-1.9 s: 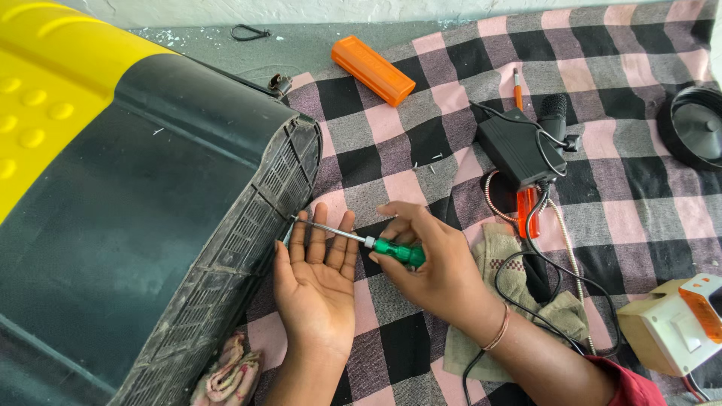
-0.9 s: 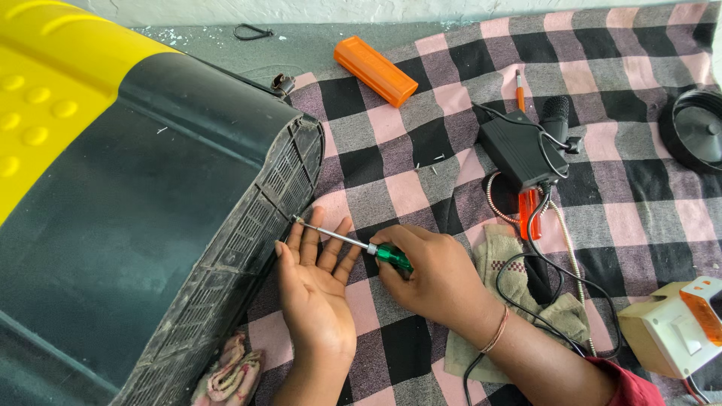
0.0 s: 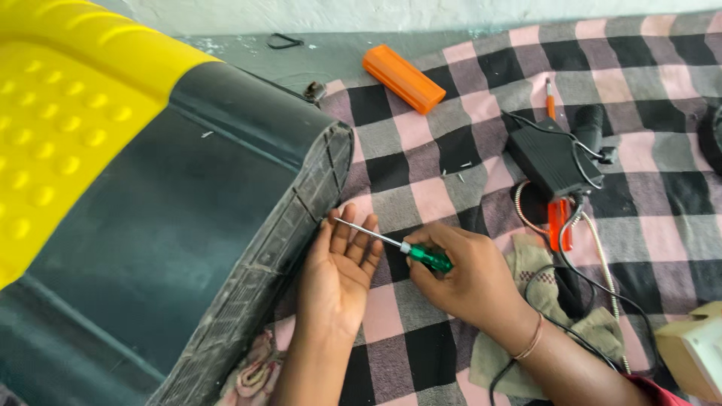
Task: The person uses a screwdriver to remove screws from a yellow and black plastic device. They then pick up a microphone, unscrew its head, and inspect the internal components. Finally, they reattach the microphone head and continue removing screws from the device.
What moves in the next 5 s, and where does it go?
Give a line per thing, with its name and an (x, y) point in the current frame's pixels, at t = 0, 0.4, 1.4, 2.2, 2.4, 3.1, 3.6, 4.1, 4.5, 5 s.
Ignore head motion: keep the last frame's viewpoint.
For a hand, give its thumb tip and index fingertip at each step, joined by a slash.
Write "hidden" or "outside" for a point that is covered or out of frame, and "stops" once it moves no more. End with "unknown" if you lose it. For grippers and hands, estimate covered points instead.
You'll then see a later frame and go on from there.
green-handled screwdriver: (406, 248) (405, 245) (491, 178) (495, 164) (506, 161) (542, 173) (545, 170) (509, 142) (454, 150) (446, 159)
small metal screw: (335, 218) (328, 218) hidden hidden (456, 122) (468, 155) (469, 150) hidden hidden hidden
left hand: (325, 219)/(340, 211) (329, 222)/(347, 220) (400, 240)/(383, 213) (356, 230)/(367, 212) (355, 229)/(368, 211) (351, 228)/(366, 213) (351, 230)/(365, 213) (348, 231)/(360, 214) (341, 237)/(351, 213) (338, 238)/(356, 219)
right hand: (413, 265)/(411, 242) (417, 264)/(415, 240) (462, 195)/(462, 191) (493, 179)/(489, 159) (515, 169)/(517, 153) (561, 176)/(560, 163) (566, 175)/(564, 161) (535, 165)/(528, 144) (501, 172)/(458, 153) (444, 192)/(451, 157)

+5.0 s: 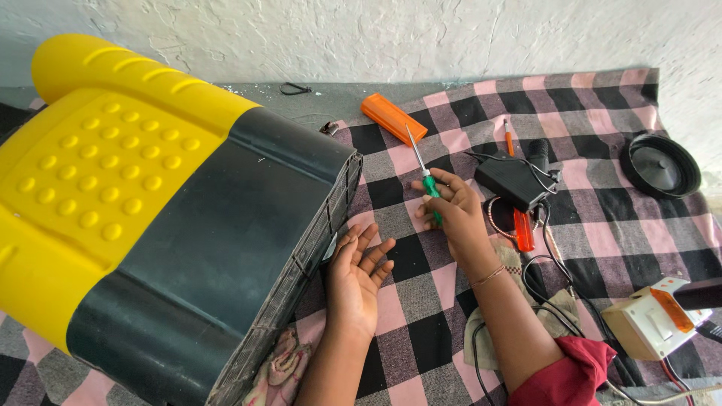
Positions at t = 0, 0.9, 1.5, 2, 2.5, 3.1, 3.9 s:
green-handled screwdriver: (426, 174) (404, 195) (386, 287) (385, 292) (419, 251) stops
left hand: (351, 238)/(361, 224) (341, 238)/(354, 223) (327, 273)/(339, 247) (312, 296)/(320, 269) (352, 289)/(323, 248) (357, 276)/(325, 248) (328, 231)/(335, 218)
right hand: (428, 199)/(430, 172) (410, 203)/(406, 191) (398, 301)/(398, 279) (401, 301)/(389, 287) (435, 257)/(421, 249) (434, 261)/(424, 247) (439, 262)/(427, 248)

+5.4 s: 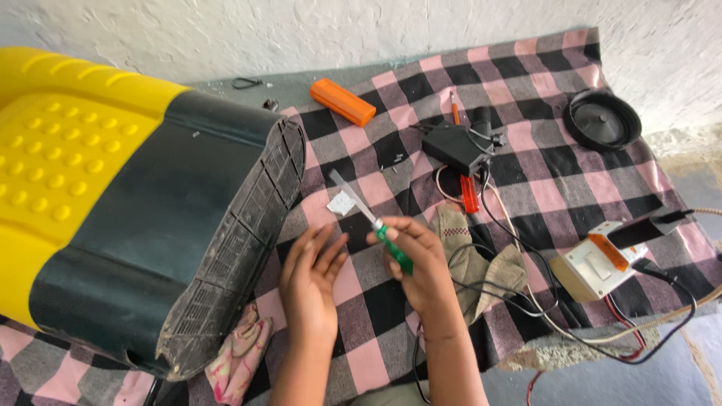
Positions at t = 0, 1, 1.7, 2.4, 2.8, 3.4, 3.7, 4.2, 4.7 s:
green-handled screwdriver: (378, 226) (319, 308) (341, 287) (329, 271) (343, 260) (409, 217) (409, 254) (404, 227) (398, 215)
pink floral cloth: (239, 356) (239, 356) (239, 356) (273, 332) (261, 345) (303, 201) stops
black power adapter: (457, 148) (457, 148) (457, 148) (457, 148) (457, 148) (457, 148) (473, 155) (428, 198) (403, 177)
black microphone body: (482, 129) (482, 129) (482, 129) (482, 129) (482, 129) (482, 129) (482, 129) (482, 129) (498, 134)
black mesh microphone head: (481, 114) (481, 114) (481, 114) (481, 114) (481, 114) (481, 114) (481, 114) (481, 114) (504, 110)
left hand: (306, 242)/(315, 224) (286, 285)/(295, 258) (243, 351)/(242, 394) (273, 343)/(246, 363) (261, 381)/(242, 394) (432, 224)/(437, 172) (459, 178)/(500, 122) (440, 224)/(478, 153) (514, 150)/(494, 128)
right hand: (391, 231)/(381, 222) (339, 321)/(312, 305) (352, 293)/(334, 287) (340, 284)/(325, 274) (349, 271)/(335, 261) (414, 224)/(397, 213) (412, 234)/(398, 220) (404, 234)/(393, 228) (407, 237)/(394, 228)

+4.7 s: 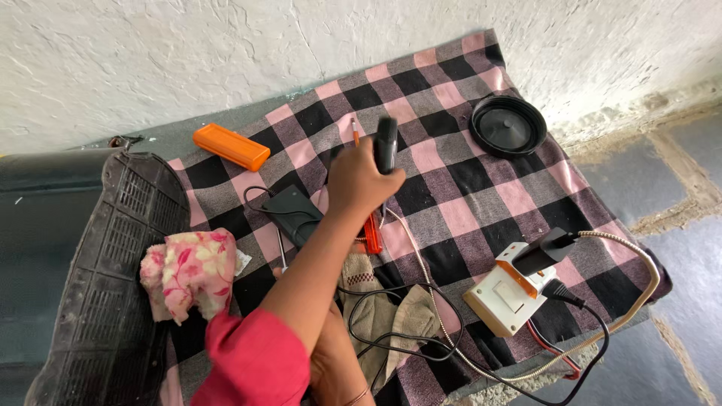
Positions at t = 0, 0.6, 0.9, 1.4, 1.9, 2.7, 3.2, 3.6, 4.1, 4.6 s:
green-handled screwdriver: (283, 262) (276, 277) (262, 277) (265, 276) (251, 289) hidden hidden hidden hidden (176, 336)
black microphone body: (385, 155) (212, 320) (195, 321) (199, 294) (186, 302) (175, 309) (176, 311) (180, 304) (189, 302) (248, 322)
black mesh microphone head: (387, 127) (147, 308) (143, 285) (156, 257) (138, 272) (119, 287) (122, 284) (122, 281) (175, 269) (287, 298)
white braided charging cable: (424, 268) (398, 279) (370, 270) (360, 262) (359, 266) (365, 265) (367, 271) (379, 271) (367, 273) (367, 273)
left hand: (402, 169)/(380, 148) (194, 353)/(189, 271) (166, 341)/(182, 262) (165, 313)/(213, 265) (148, 330)/(208, 277) (155, 344)/(180, 268) (151, 353)/(185, 270) (160, 339)/(188, 266) (204, 304)/(205, 272) (264, 320)/(249, 291)
right hand: (294, 284)/(282, 276) (289, 283)/(277, 281) (267, 292)/(257, 288) (261, 300)/(255, 280) (250, 302)/(244, 290) (242, 335)/(246, 310) (234, 336)/(241, 313) (239, 329)/(248, 306) (251, 310)/(277, 263) (275, 301)/(285, 295)

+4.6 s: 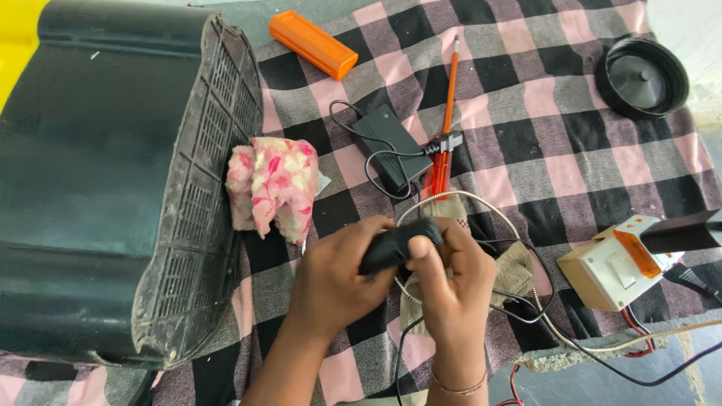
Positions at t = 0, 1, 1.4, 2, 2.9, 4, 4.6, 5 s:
black microphone body: (384, 253) (365, 273) (359, 275) (359, 279) (360, 264) (360, 258) (352, 240) (355, 241)
black mesh microphone head: (424, 236) (438, 262) (441, 261) (440, 272) (434, 257) (416, 267) (399, 241) (404, 236)
left hand: (394, 254)/(387, 221) (400, 298)/(379, 277) (399, 294)/(376, 279) (388, 295)/(379, 275) (406, 288)/(372, 263) (401, 266)/(377, 249) (387, 239)/(369, 231) (393, 245)/(373, 236)
right hand: (416, 236)/(414, 232) (468, 246)/(431, 233) (475, 246)/(430, 233) (472, 258)/(437, 254) (471, 237)/(431, 225) (450, 260)/(419, 251) (412, 257)/(401, 219) (421, 253)/(413, 217)

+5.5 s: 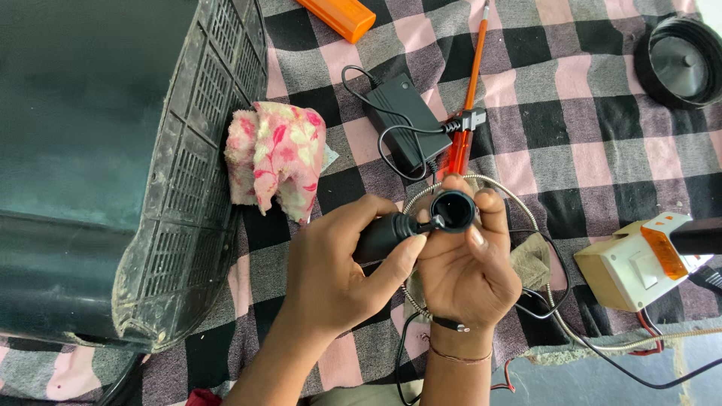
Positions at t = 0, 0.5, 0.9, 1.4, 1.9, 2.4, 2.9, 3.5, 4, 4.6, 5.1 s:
black microphone body: (381, 238) (373, 254) (371, 257) (376, 246) (365, 240) (359, 255) (399, 257) (365, 230) (356, 229) (364, 232) (401, 250)
black mesh microphone head: (452, 211) (453, 231) (441, 232) (425, 233) (416, 228) (423, 246) (424, 235) (426, 222) (430, 218) (436, 226) hidden
left hand: (420, 240)/(400, 223) (413, 264)/(383, 216) (407, 270)/(380, 217) (389, 275)/(382, 208) (383, 258)/(379, 208) (392, 283)/(397, 227) (393, 278)/(403, 226) (380, 253)/(373, 209) (386, 252)/(359, 196) (387, 254)/(369, 181) (411, 262)/(382, 179)
right hand: (474, 239)/(478, 205) (477, 255)/(481, 231) (463, 259)/(466, 233) (434, 264)/(431, 221) (407, 240)/(411, 207) (410, 250)/(415, 231) (439, 213)/(425, 236) (426, 227)/(427, 196) (451, 257)/(439, 207) (428, 246)/(439, 218) (435, 217)/(416, 188)

